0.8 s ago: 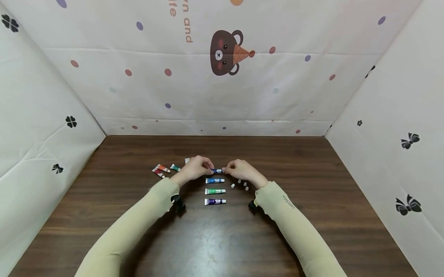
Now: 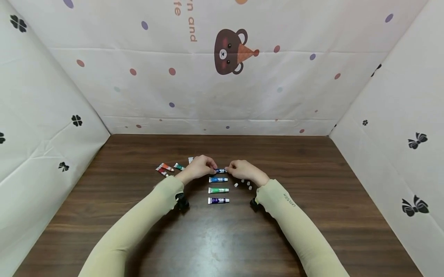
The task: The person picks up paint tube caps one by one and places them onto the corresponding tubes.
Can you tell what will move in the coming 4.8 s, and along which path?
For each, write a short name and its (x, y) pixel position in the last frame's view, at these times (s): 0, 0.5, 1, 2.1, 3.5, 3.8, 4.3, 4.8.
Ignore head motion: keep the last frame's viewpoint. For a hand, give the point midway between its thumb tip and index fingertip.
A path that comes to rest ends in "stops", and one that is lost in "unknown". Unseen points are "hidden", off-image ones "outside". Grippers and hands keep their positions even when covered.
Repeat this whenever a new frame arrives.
left hand: (217, 172) (218, 172) (218, 172) (215, 167) (159, 168) (159, 172) (161, 173) (163, 169)
right hand: (230, 173) (231, 174) (231, 173) (233, 168) (248, 176) stops

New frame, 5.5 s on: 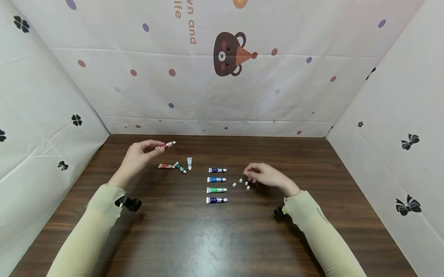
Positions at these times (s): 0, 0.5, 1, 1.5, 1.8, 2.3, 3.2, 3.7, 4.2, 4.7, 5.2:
red paint tube: (167, 145) (176, 139) (184, 143) (187, 145) (188, 144) (188, 144) (208, 153) (214, 155) (214, 157) stops
small white cap: (241, 180) (241, 180) (241, 180) (240, 180) (241, 180) (243, 159) (230, 150) (227, 154) (226, 157) stops
left hand: (164, 147) (173, 141) (181, 145) (185, 147) (186, 146) (186, 146) (206, 155) (213, 157) (213, 159) stops
right hand: (247, 175) (246, 176) (241, 181) (241, 182) (241, 181) (244, 161) (230, 151) (227, 155) (227, 158) (227, 158) (228, 164)

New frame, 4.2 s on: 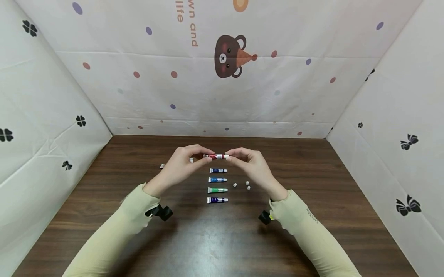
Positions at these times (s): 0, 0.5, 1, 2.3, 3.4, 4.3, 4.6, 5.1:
left hand: (214, 158) (215, 159) (215, 160) (213, 163) (214, 160) (214, 148) (215, 155) (215, 161)
right hand: (227, 158) (228, 158) (228, 163) (226, 165) (227, 161) (227, 149) (227, 156) (227, 164)

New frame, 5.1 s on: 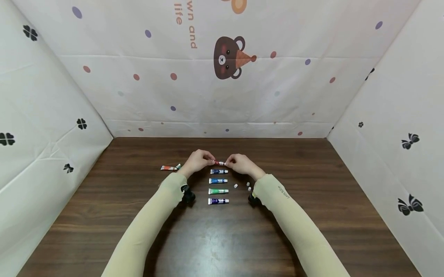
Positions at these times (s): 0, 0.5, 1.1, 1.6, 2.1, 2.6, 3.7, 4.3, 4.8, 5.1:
left hand: (216, 162) (216, 164) (216, 164) (215, 163) (198, 157) (179, 159) (167, 171) stops
right hand: (227, 165) (228, 166) (228, 165) (228, 164) (239, 163) (250, 166) (254, 172) (251, 175) (244, 181) (240, 184)

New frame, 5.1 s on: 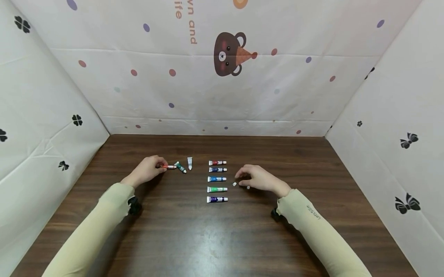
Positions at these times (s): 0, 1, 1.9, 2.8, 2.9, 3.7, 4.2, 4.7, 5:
orange paint tube: (168, 167) (171, 151) (198, 168) (201, 171) (201, 171) (205, 169) stops
small white cap: (234, 184) (233, 166) (214, 167) (214, 172) (214, 172) (217, 170) (216, 169) stops
left hand: (165, 169) (171, 154) (200, 171) (203, 174) (203, 174) (206, 172) stops
right hand: (239, 182) (234, 168) (215, 170) (216, 174) (215, 174) (218, 171) (218, 172) (219, 167) (218, 171)

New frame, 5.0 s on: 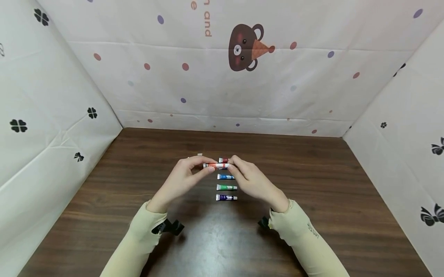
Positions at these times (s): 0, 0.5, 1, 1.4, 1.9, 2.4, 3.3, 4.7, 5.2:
orange paint tube: (216, 165) (221, 150) (227, 143) (227, 150) stops
teal paint tube: (192, 165) (192, 165) (192, 165) hidden hidden hidden (190, 165) (184, 154) (184, 154)
small white cap: (228, 165) (232, 150) (235, 143) (235, 150) stops
left hand: (217, 168) (223, 151) (224, 142) (224, 149) (224, 154) (224, 152) (190, 160) (181, 155) (180, 155)
right hand: (229, 170) (234, 153) (237, 145) (236, 152) (236, 156) (237, 154) (258, 160) (257, 181) (259, 182)

